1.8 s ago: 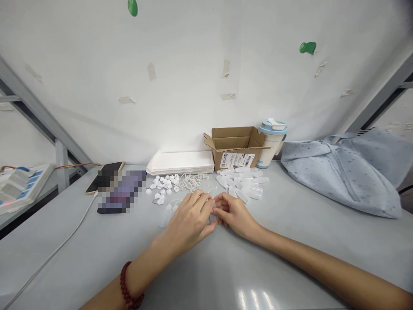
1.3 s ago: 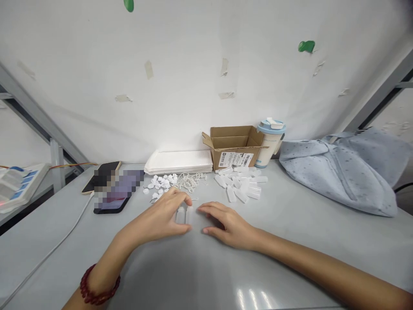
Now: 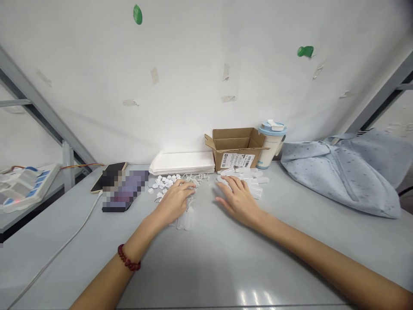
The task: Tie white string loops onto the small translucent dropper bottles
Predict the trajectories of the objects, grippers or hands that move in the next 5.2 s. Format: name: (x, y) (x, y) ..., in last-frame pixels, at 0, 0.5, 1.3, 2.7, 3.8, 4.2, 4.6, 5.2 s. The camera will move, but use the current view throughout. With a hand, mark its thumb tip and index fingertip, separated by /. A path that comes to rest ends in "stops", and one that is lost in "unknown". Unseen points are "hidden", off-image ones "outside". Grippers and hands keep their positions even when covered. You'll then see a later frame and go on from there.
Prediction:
small translucent dropper bottle: hidden hidden (224, 200) (212, 213) stops
white string loop: hidden hidden (197, 184) (209, 203) (212, 196) (210, 202) (209, 201) (205, 204)
left hand: (182, 197)/(198, 195) (186, 190)/(200, 179) (196, 189)/(200, 183) (210, 208)/(213, 211) (211, 208)/(213, 208) (212, 210)/(213, 210) (209, 209)/(212, 209) (208, 208)/(213, 206)
right hand: (217, 198)/(216, 185) (218, 199)/(219, 190) (222, 200)/(220, 201) (206, 222)/(216, 220) (208, 218)/(214, 216) (209, 217)/(211, 212) (211, 214)/(210, 212) (214, 215)/(207, 203)

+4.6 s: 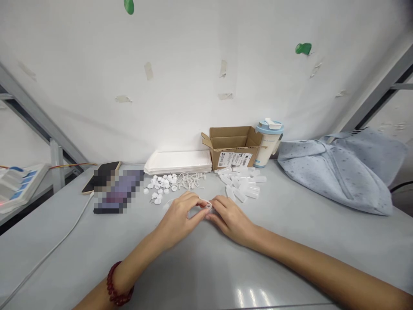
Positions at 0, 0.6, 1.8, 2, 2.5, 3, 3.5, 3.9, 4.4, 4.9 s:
small translucent dropper bottle: (209, 211) (210, 211) (211, 207) (210, 209) (203, 211) (192, 216) (192, 219) stops
white string loop: (205, 201) (202, 204) (207, 197) hidden hidden hidden hidden (193, 204) hidden hidden
left hand: (205, 210)/(208, 210) (204, 208)/(209, 206) (207, 212)/(212, 198) (210, 217)/(212, 200) (203, 220)/(208, 202) (193, 225)/(200, 210) (190, 228)/(200, 213) (189, 199)/(192, 198) (190, 186)/(198, 184) (189, 183)/(197, 175)
right hand: (207, 215)/(207, 212) (211, 215)/(203, 204) (212, 206)/(210, 201) (212, 205)/(210, 201) (211, 208)/(208, 204) (210, 208)/(208, 206) (211, 210)/(208, 207) (210, 213)/(207, 210) (227, 194)/(227, 194) (232, 195)/(232, 193)

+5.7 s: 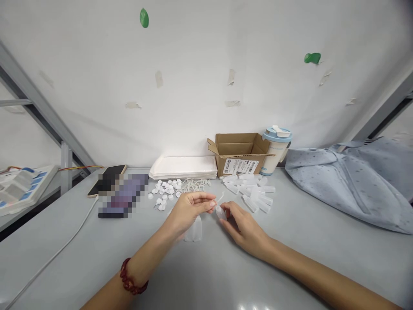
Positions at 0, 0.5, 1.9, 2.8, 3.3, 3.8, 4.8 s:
small translucent dropper bottle: (221, 213) (222, 213) (221, 215) (223, 216) (211, 223) (206, 227) (206, 229)
white string loop: (220, 197) (221, 196) (216, 197) (222, 204) hidden hidden (208, 209)
left hand: (216, 202)/(217, 198) (219, 206)/(219, 203) (218, 208)/(219, 206) (223, 224)/(227, 210) (208, 231)/(211, 216) (203, 236)/(208, 219) (200, 210)/(204, 207)
right hand: (223, 220)/(219, 211) (223, 220)/(219, 210) (221, 223)/(217, 210) (222, 216)/(222, 209) (218, 229)/(212, 220) (217, 239)/(208, 223) (220, 232)/(212, 221)

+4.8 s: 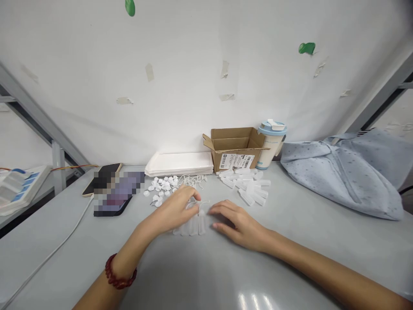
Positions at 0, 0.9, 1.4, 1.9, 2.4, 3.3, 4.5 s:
white string loop: hidden hidden (184, 185) (188, 181) (194, 185) (203, 191) (206, 190)
left hand: (195, 205)/(200, 202) (182, 189)/(194, 180) (180, 188)/(188, 180) (188, 180)/(186, 180) (193, 183)/(191, 185) (201, 189)/(199, 190) (202, 189)/(201, 190)
right hand: (215, 225)/(207, 215) (238, 190)/(234, 186) (238, 191)/(236, 185) (240, 189)/(238, 183) (231, 197)/(226, 189) (229, 200)/(229, 199) (225, 200)/(223, 197)

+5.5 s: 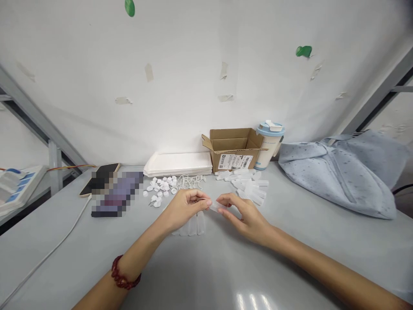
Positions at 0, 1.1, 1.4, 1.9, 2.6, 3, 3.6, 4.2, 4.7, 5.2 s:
small translucent dropper bottle: (216, 207) (223, 205) (222, 208) (218, 210) (209, 220) stops
white string loop: (210, 201) (218, 187) (219, 191) (215, 187) hidden hidden hidden (211, 203) stops
left hand: (213, 201)/(212, 204) (218, 207)/(218, 197) (223, 217)/(226, 197) (219, 217)/(221, 201) (210, 230)/(214, 211) (209, 232)/(214, 212) (208, 235)/(214, 213) (177, 185)/(182, 185) (184, 196)/(195, 194) (180, 191)/(190, 185)
right hand: (221, 210)/(217, 204) (224, 197)/(217, 196) (224, 198)/(214, 198) (219, 205)/(216, 201) (216, 223)/(212, 217) (214, 227)/(211, 217) (214, 228)/(211, 217) (241, 189)/(240, 185) (244, 187)/(245, 190) (244, 186)/(245, 188)

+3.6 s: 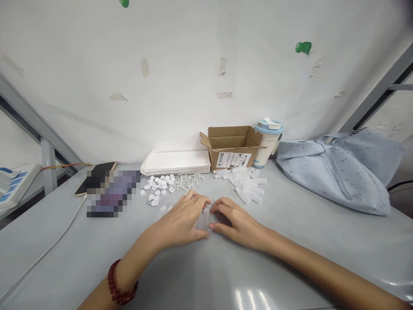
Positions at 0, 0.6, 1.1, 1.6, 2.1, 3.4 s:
small translucent dropper bottle: hidden hidden hidden (245, 185) (242, 180) (219, 203)
white string loop: hidden hidden hidden hidden (184, 179) (206, 199)
left hand: (206, 233)/(212, 211) (175, 184)/(180, 184) (182, 195)/(193, 192) (178, 190)/(189, 183) (177, 185)/(188, 177) (215, 199)/(214, 200)
right hand: (212, 226)/(210, 216) (239, 187)/(238, 183) (243, 185)/(244, 188) (242, 184)/(243, 186) (243, 181)/(238, 180) (223, 210)/(221, 212)

